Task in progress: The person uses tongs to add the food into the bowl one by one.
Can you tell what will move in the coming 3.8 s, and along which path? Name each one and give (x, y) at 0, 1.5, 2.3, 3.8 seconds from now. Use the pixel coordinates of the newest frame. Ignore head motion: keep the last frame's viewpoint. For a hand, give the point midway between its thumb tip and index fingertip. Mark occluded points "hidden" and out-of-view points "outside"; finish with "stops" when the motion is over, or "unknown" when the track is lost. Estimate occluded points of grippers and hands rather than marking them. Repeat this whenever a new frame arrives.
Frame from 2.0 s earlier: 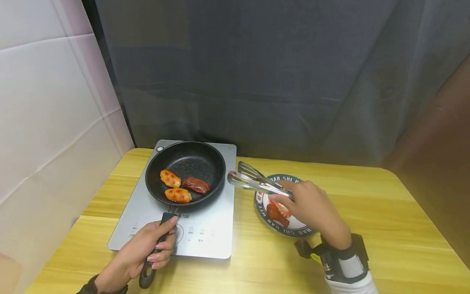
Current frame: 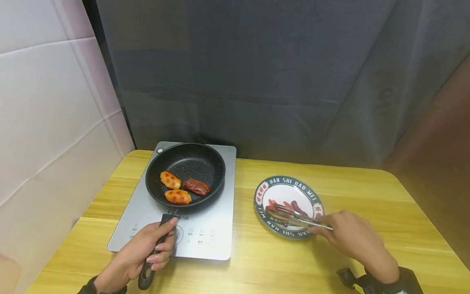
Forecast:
metal tongs: (298, 218) (267, 181) (229, 169) (219, 172)
orange-brown chicken drumstick: (278, 216) (241, 172) (204, 160) (201, 172)
right hand: (316, 229) (290, 189) (249, 177) (237, 183)

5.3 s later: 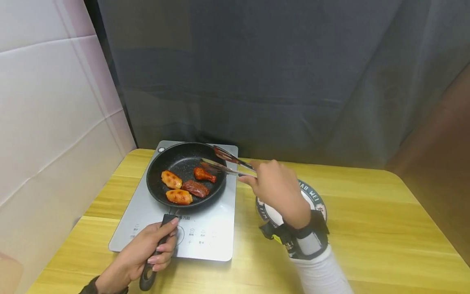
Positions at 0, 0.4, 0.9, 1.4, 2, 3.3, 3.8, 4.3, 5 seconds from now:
metal tongs: (231, 164) (266, 174) (282, 187) (293, 204) (296, 209) (295, 198) (273, 181) (233, 167) (197, 161)
red and white shrimp: (285, 212) (285, 212) (285, 212) (285, 212) (285, 212) (282, 200) (257, 182) (215, 169) (187, 167)
right hand: (250, 175) (283, 183) (298, 196) (312, 216) (316, 219) (316, 208) (294, 189) (253, 176) (216, 165)

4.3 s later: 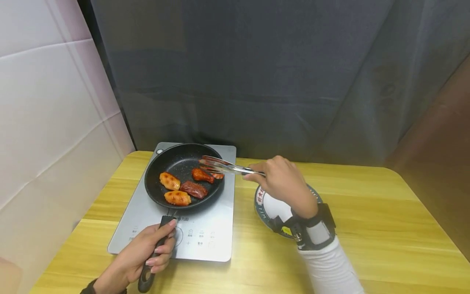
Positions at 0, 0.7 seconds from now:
metal tongs: (231, 167) (194, 162)
red and white shrimp: (211, 170) (184, 168)
right hand: (251, 176) (213, 166)

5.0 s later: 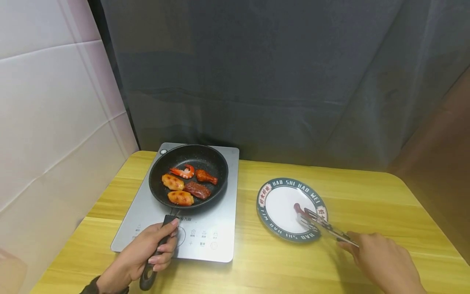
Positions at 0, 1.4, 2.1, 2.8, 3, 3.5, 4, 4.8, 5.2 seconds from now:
metal tongs: (327, 227) (304, 207) (264, 180) (227, 164) (221, 163) (218, 163) (220, 161) (267, 184) (293, 202)
dark red chicken drumstick: (303, 213) (277, 194) (237, 169) (208, 160) (204, 162) (202, 162) stops
right hand: (350, 246) (323, 217) (285, 189) (248, 173) (242, 173) (239, 171) (239, 169) (284, 191) (310, 211)

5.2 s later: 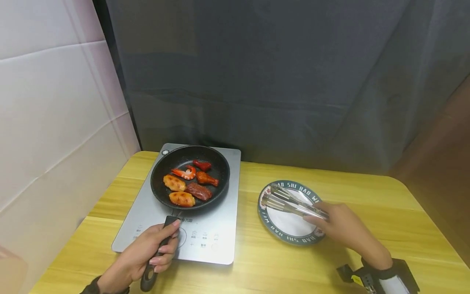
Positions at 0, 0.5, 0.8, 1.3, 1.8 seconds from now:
metal tongs: (295, 204) (319, 221) (322, 223) stops
right hand: (313, 213) (336, 230) (340, 234) (340, 240) (340, 241)

